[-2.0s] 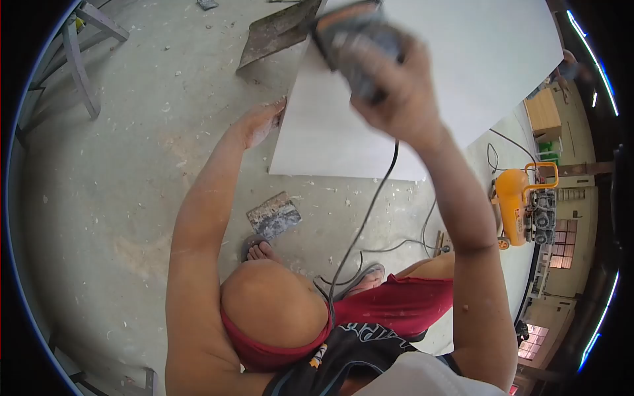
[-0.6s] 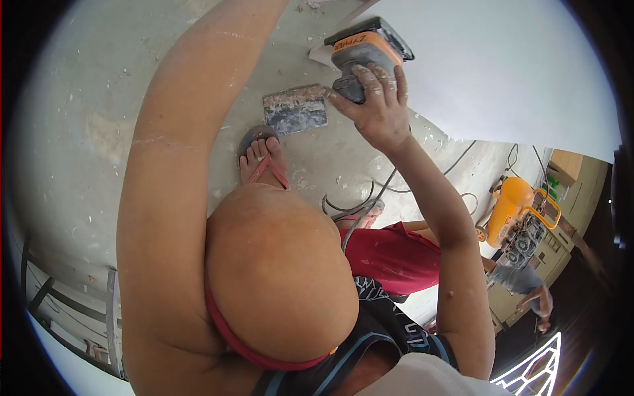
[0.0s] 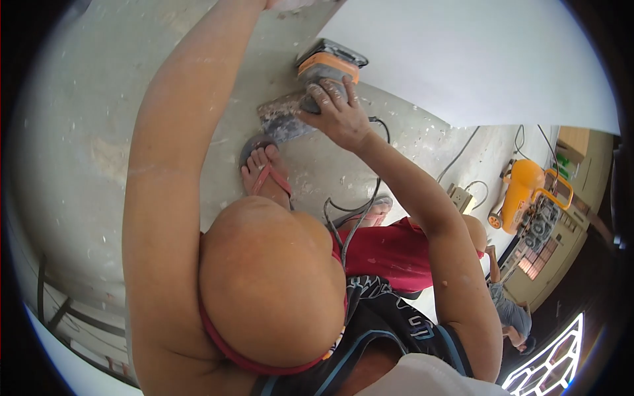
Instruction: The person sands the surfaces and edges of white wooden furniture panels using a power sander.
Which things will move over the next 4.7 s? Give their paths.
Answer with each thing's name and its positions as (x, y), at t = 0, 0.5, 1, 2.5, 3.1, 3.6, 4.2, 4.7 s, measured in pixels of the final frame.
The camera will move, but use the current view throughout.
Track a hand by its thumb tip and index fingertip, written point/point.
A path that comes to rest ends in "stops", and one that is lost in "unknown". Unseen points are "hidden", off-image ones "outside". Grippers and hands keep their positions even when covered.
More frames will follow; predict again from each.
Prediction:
orange and gray power sander: (329, 71) (501, 79) (391, 91) (405, 105) (437, 124) (459, 138) (468, 142) (467, 144)
flat white wooden panel: (466, 54) (421, 63) (457, 80) outside outside outside outside outside
right hand: (317, 119)/(298, 112) (479, 68)/(548, 81) (399, 104)/(402, 108) (387, 115)/(406, 126) (424, 132)/(434, 142) (460, 145)/(457, 154) (462, 150)/(468, 159) (459, 151)/(467, 156)

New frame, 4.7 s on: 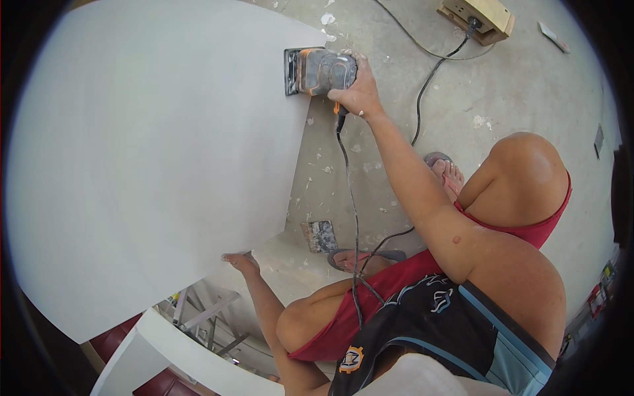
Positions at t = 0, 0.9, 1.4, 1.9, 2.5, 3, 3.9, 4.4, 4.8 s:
orange and gray power sander: (319, 72) (196, 142) (169, 62) (158, 279) (171, 47) (169, 264) (194, 251) (251, 45) (255, 63)
flat white wooden panel: (163, 153) (166, 181) (150, 207) (143, 203) (171, 209) (199, 203) (190, 198) (184, 197) (196, 201)
left hand: (220, 256)/(226, 239) (232, 255)/(237, 237) (207, 260)/(191, 264) (216, 257)/(190, 260) (222, 257)/(207, 257) (258, 252)/(235, 242) (251, 246)/(233, 240) (259, 248)/(247, 241) (263, 246)/(251, 240)
right hand: (331, 90)/(343, 53) (228, 165)/(206, 124) (167, 83)/(189, 3) (187, 279)/(164, 294) (169, 78)/(192, 7) (185, 263)/(150, 261) (223, 250)/(195, 263) (246, 66)/(282, 2) (264, 84)/(289, 25)

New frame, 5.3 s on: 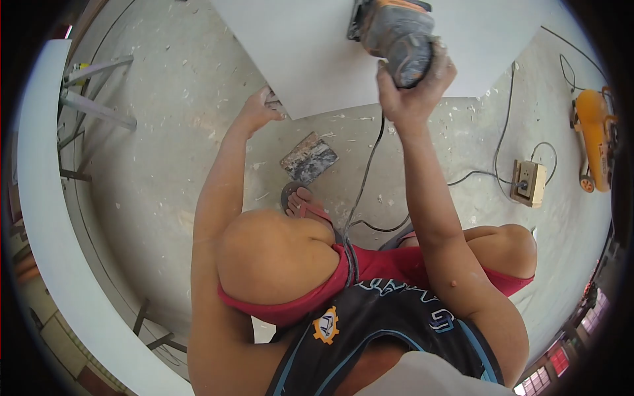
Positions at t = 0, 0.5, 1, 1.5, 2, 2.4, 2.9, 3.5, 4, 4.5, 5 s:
orange and gray power sander: (396, 38) (266, 77) (418, 71) (493, 95) (440, 89) (350, 102) (321, 117) (437, 99) (477, 82) (491, 2) hidden
flat white wooden panel: (342, 45) (378, 50) (345, 4) (341, 4) (343, 56) (315, 72) (323, 52) (344, 3) outside outside outside
left hand: (284, 116)/(280, 90) (274, 112)/(279, 89) (244, 18)/(225, 8) outside outside outside outside outside outside outside outside
right hand: (387, 65)/(440, 42) (275, 118)/(253, 102) (405, 96)/(446, 86) (495, 95)/(504, 110) (438, 97)/(456, 110) (340, 117)/(376, 124) (301, 136)/(349, 140) (430, 110)/(454, 122) (468, 95)/(491, 99) (485, 36)/(531, 24) unknown

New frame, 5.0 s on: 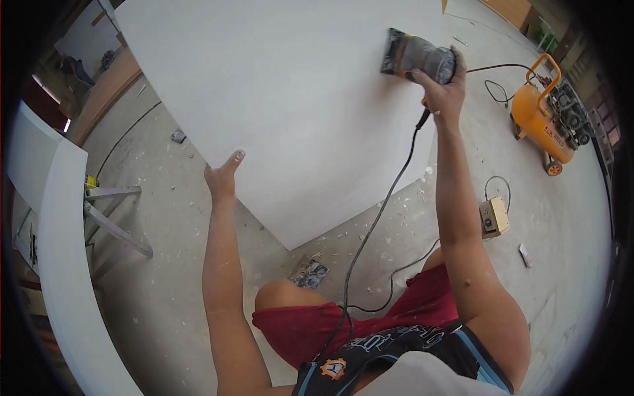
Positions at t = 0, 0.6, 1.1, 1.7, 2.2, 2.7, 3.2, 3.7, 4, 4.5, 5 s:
orange and gray power sander: (419, 58) (197, 45) (196, 138) (145, 150) (138, 138) (79, 96) (122, 192) (239, 230) (249, 223) (256, 191) (262, 194)
flat white wooden panel: (292, 99) (296, 104) (296, 81) (154, 113) (154, 113) (185, 101) (225, 140) (314, 156) (372, 143) (428, 102) (453, 101)
left hand: (242, 151)/(224, 142) (267, 182)/(246, 173) (271, 209)/(239, 192) (162, 162)/(144, 150) (140, 162)/(124, 150) (44, 132)/(53, 115) (85, 193)/(84, 170) (227, 235)/(220, 223) (236, 227)/(230, 218) (229, 191)/(217, 168) (248, 197)/(234, 175)
right hand: (415, 72)/(449, 52) (222, 44)/outside (231, 159)/(184, 146) (187, 174)/(140, 131) outside outside unknown

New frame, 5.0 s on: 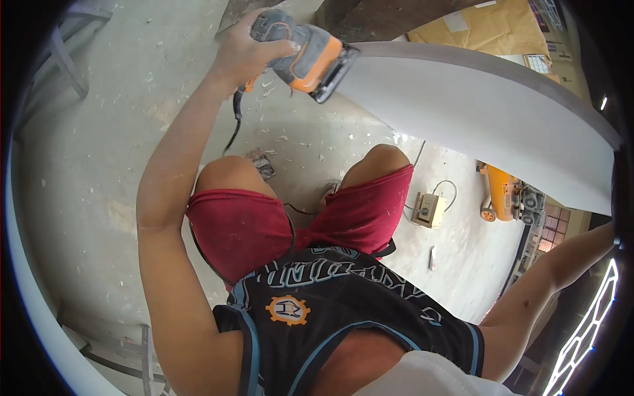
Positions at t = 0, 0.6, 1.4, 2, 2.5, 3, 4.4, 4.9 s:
orange and gray power sander: (303, 55) (306, 54) (399, 71) (598, 105) hidden hidden hidden hidden
flat white wooden panel: (485, 114) (479, 117) (510, 136) (528, 126) (471, 63) (417, 8) stops
left hand: (289, 48)/(280, 19) (289, 52)/(284, 11) (388, 67)/outside unknown

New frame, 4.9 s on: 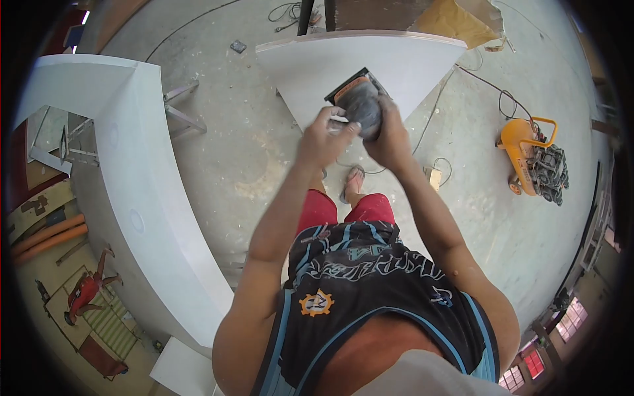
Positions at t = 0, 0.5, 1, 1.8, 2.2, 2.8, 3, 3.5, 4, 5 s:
orange and gray power sander: (357, 104) (357, 88) (414, 70) (236, 152) (338, 118) (487, 106) (486, 98) (490, 102) (498, 153) (386, 133)
flat white wooden panel: (362, 69) (358, 76) (330, 108) (384, 112) (354, 121) (366, 120) (374, 125) (358, 128) (339, 117) (301, 153)
left hand: (346, 123)/(329, 107) (291, 65)/(290, 42) (253, 122)/(244, 109) (272, 146)/(269, 137) (273, 153)/(266, 136) (370, 135)/(364, 122) (391, 132)/(385, 120) (379, 130)/(370, 122) (457, 110)/(456, 99) (275, 166)/(263, 161)
right hand: (367, 128)/(377, 95) (363, 108)/(388, 74) (421, 86)/(434, 47) (250, 161)/(235, 123) (345, 136)/(362, 91) (493, 111)/(519, 98) (484, 113)/(499, 84) (488, 120)/(504, 97) (500, 164)/(509, 159) (401, 145)/(408, 114)

